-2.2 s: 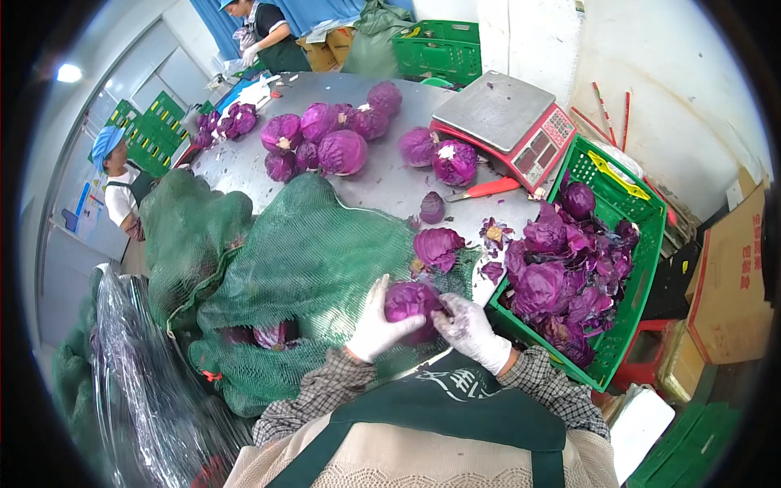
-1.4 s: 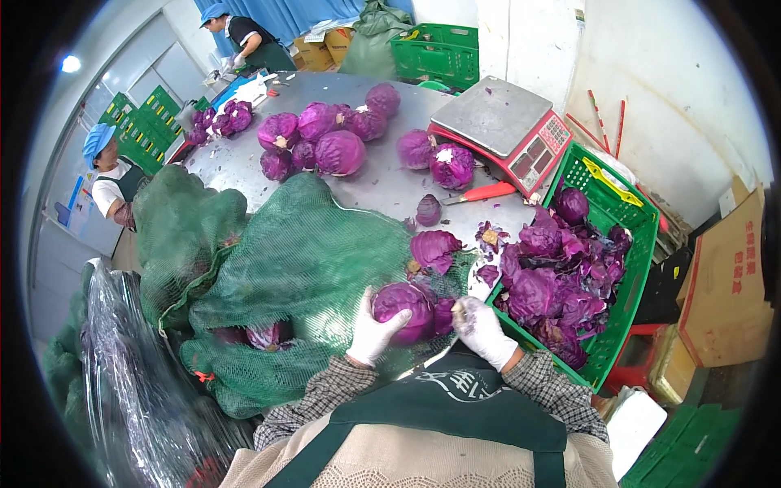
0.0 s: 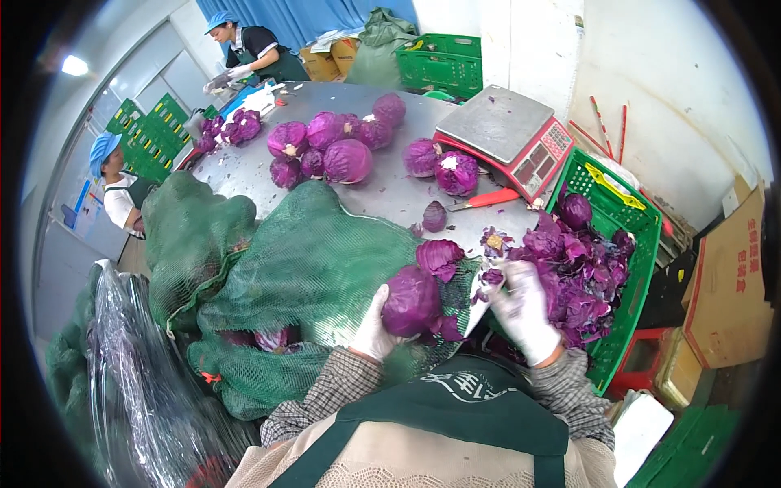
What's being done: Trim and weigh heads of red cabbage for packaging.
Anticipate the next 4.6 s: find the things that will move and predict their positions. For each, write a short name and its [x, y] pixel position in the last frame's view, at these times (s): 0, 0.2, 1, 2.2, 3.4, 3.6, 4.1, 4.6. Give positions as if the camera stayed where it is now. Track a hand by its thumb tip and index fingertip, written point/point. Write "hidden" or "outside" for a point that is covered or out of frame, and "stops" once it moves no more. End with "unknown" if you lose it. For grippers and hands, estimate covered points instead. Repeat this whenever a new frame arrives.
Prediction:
bright purple cabbage head: [411, 303] [425, 305] [432, 319] [436, 318] [438, 317] [443, 317] [411, 268] [451, 162]
curved knife with pale handle: [486, 271] hidden hidden [492, 265] [447, 303] [456, 289] [503, 305] [493, 297]
left hand: [385, 285]/[407, 289] [410, 288]/[423, 288] [401, 301]/[430, 295] [437, 345]/[418, 280] [449, 340]/[417, 287] [451, 346]/[425, 289] [371, 259]/[424, 253] [427, 150]/[469, 154]
right hand: [489, 286]/[499, 264] [436, 325]/[449, 286] [543, 261]/[545, 248] [483, 298]/[488, 277] [467, 317]/[468, 316] [478, 305]/[480, 305] [493, 333]/[483, 329] [483, 327]/[478, 323]

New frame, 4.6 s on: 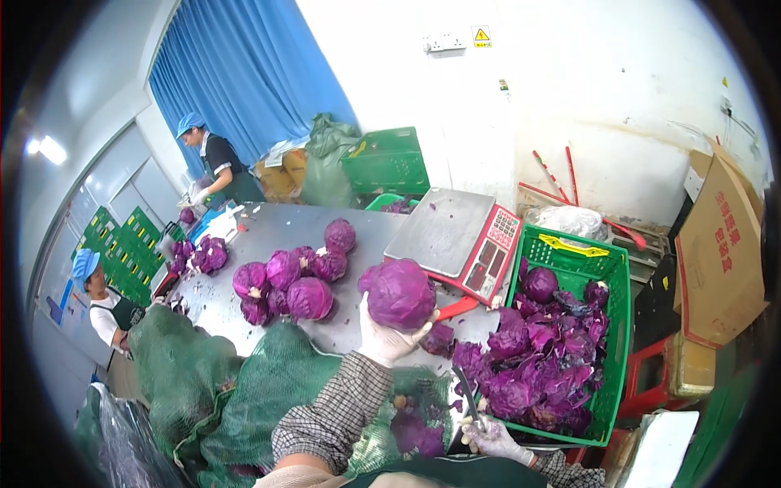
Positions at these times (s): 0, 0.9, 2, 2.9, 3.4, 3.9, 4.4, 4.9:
bright purple cabbage head: [398, 295] [432, 406] [438, 400] [411, 426] [418, 441] [419, 409] [427, 391] [432, 391]
curved knife with pale handle: [469, 400] [457, 368] hidden hidden [424, 400] [434, 386] [444, 371] [454, 355]
left hand: [373, 289]/[414, 281] [435, 431]/[417, 379] [456, 419]/[419, 381] [413, 453]/[382, 405] [407, 458]/[408, 424] [429, 438]/[393, 387] [441, 415]/[402, 390] [449, 412]/[405, 386]
right hand: [465, 429]/[460, 425] [456, 387]/[450, 375] [457, 394]/[459, 384] [531, 365]/[528, 350] [436, 407]/[430, 400] [494, 366]/[494, 347] [441, 410]/[445, 378] [457, 374]/[454, 366]

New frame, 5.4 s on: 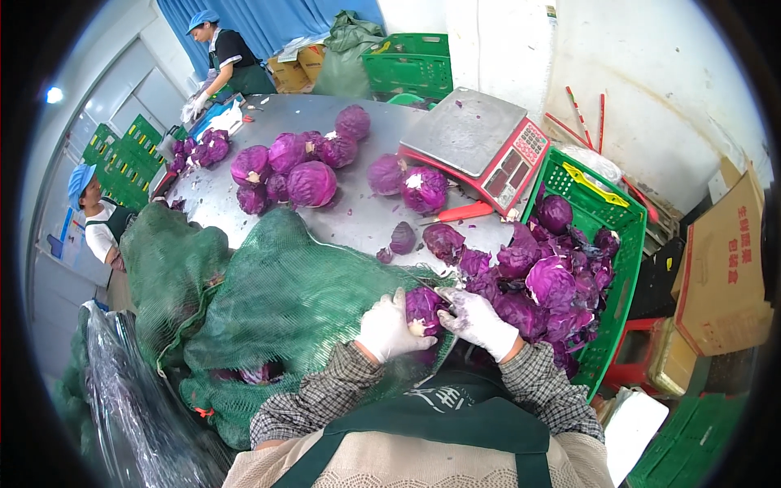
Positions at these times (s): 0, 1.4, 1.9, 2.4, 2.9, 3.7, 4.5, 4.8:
bright purple cabbage head: [422, 312] [386, 300] [447, 116] [450, 118] [466, 122] [320, 105] [322, 120] [322, 120]
curved knife with pale handle: [439, 296] [555, 222] [520, 239] [488, 253] [531, 246] hidden [488, 238] [478, 242]
loose purple cabbage leaf: [443, 242] [443, 242] [443, 242] [452, 243] [504, 247] hidden hidden hidden
left hand: [431, 341]/[395, 288] [350, 300]/[385, 281] [452, 145]/[422, 99] [449, 142]/[436, 86] [464, 152]/[465, 85] [333, 115]/[303, 99] [360, 144]/[346, 132] [279, 349]/[257, 343]
right hand: [438, 313]/[437, 290] [539, 250]/[546, 238] [453, 323]/[457, 303] [461, 289]/[467, 274] [516, 270]/[514, 258] [488, 296]/[486, 288] [484, 268]/[480, 263] [475, 253]/[470, 252]

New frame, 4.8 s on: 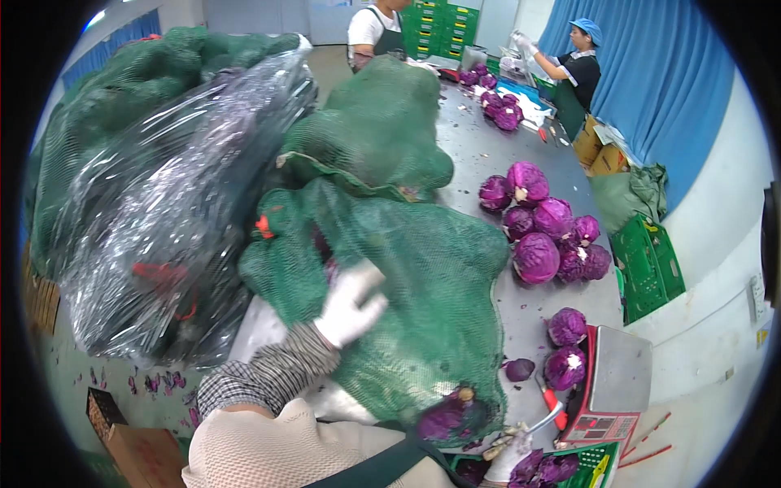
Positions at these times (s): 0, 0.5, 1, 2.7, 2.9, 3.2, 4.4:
curved knife with pale handle: [533, 427] [448, 405] [442, 345] [496, 461] [515, 467] [485, 452] [465, 433]
dark purple cabbage head: hidden hidden hidden [483, 430] [476, 452] [461, 430] [472, 407]
green mesh sack of cabbages: [397, 293] [394, 295] [377, 314] [454, 338] stops
left hand: [384, 302]/[380, 276] [305, 235]/[306, 232] [237, 334]/[251, 323] [484, 439]/[516, 396] [455, 462]/[504, 452] [448, 443]/[469, 395] [455, 429]/[493, 382]
right hand: [523, 430]/[521, 423] [428, 432]/[426, 419] [424, 373]/[423, 364] [480, 462]/[476, 456] [494, 467]/[499, 456] [462, 453]/[468, 447] [444, 452]/[450, 451]

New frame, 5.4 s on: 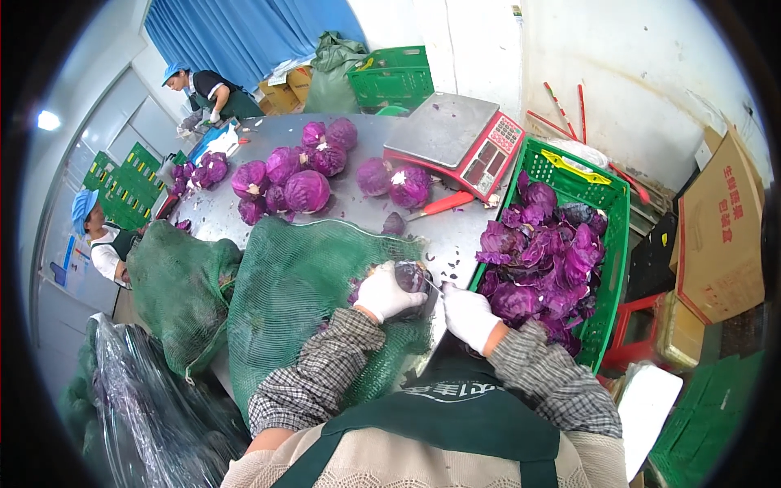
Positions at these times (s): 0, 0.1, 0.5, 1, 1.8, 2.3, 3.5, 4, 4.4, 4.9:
curved knife with pale handle: [433, 285] [443, 285] hidden hidden hidden hidden [401, 258] [407, 264] [454, 255] [507, 244]
dark purple cabbage head: [406, 284] [415, 280] [394, 270] [378, 271] [365, 267] [378, 268] [390, 277] [391, 286] [407, 301] [399, 302]
left hand: [424, 299]/[396, 269] [428, 297]/[401, 268] [406, 285]/[384, 259] [392, 276]/[377, 255] [380, 267]/[364, 249] [394, 279]/[372, 254] [400, 287]/[381, 256] [399, 295]/[381, 258] [407, 303]/[397, 276] [399, 304]/[383, 276]
right hand: [447, 299]/[447, 291] [455, 299]/[456, 293] [416, 289]/[419, 271] [390, 278]/[392, 266] [386, 277]/[391, 266] [396, 287]/[402, 243] [409, 281]/[401, 268] [411, 288]/[405, 281] [491, 250]/[494, 243] [484, 235]/[482, 230]

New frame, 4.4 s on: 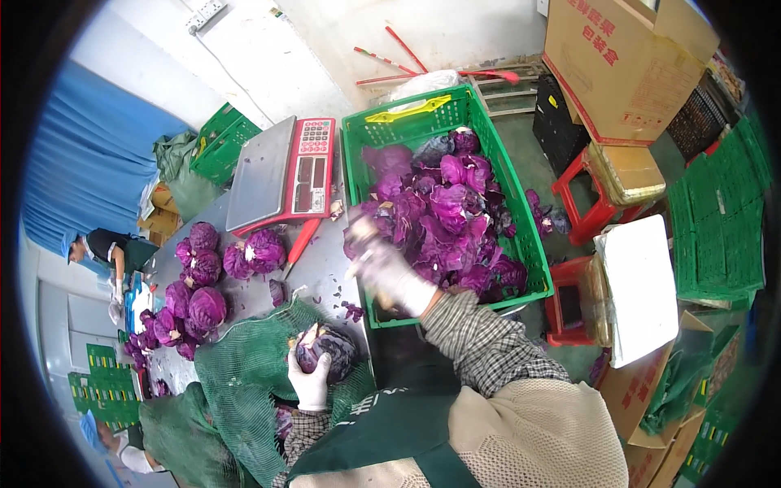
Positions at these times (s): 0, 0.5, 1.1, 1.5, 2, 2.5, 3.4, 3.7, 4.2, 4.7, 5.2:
curved knife with pale handle: [336, 286] [375, 239] [420, 188] [330, 302] [331, 303] [346, 279] [344, 305] [351, 316] [354, 287] [357, 263] [415, 207]
dark purple cabbage head: [325, 354] [322, 357] [322, 357] [329, 334] [340, 338] [327, 347] [337, 339] [337, 332] [351, 322] [347, 328] [315, 343]
left hand: [324, 356]/[302, 339] [321, 359]/[296, 345] [321, 358]/[298, 342] [354, 349]/[296, 326] [366, 349]/[307, 327] [343, 370]/[290, 349] [361, 349]/[296, 328] [367, 340]/[308, 318] [373, 337]/[318, 315] [373, 353]/[317, 323] [317, 351]/[292, 342]
right hand: [355, 263]/[354, 254] [353, 245]/[350, 241] [427, 214]/[422, 208] [347, 323]/[339, 316] [353, 319]/[349, 312] [356, 293]/[360, 298] [355, 335]/[351, 310] [354, 331]/[346, 307] [359, 303]/[357, 297] [366, 282]/[370, 287] [413, 226]/[421, 199]

